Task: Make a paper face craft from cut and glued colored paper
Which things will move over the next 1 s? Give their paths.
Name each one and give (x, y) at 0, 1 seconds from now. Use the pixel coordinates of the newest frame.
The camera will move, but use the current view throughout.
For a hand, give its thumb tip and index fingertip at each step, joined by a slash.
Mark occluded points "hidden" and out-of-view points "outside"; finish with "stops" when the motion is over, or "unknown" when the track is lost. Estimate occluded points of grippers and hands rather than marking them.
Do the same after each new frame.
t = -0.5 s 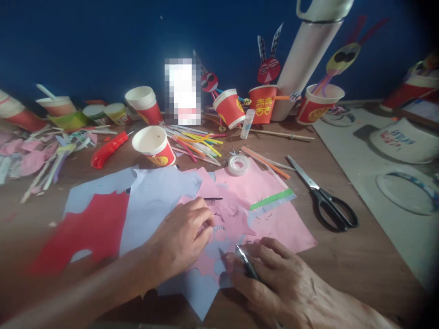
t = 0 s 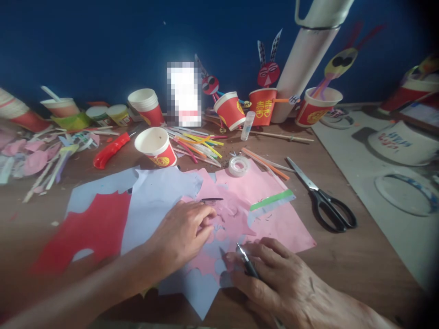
left hand: (205, 225)/(213, 225) (195, 228)/(194, 237)
right hand: (249, 288)/(231, 274) (255, 280)/(234, 269)

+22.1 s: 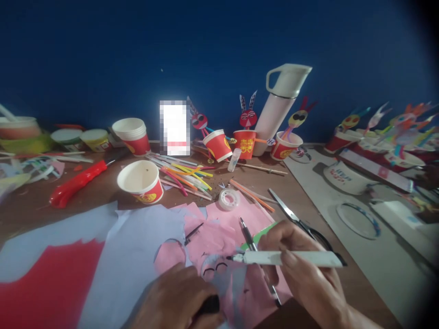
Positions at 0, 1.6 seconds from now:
left hand: (218, 309)/(216, 301) outside
right hand: (281, 252)/(269, 261) outside

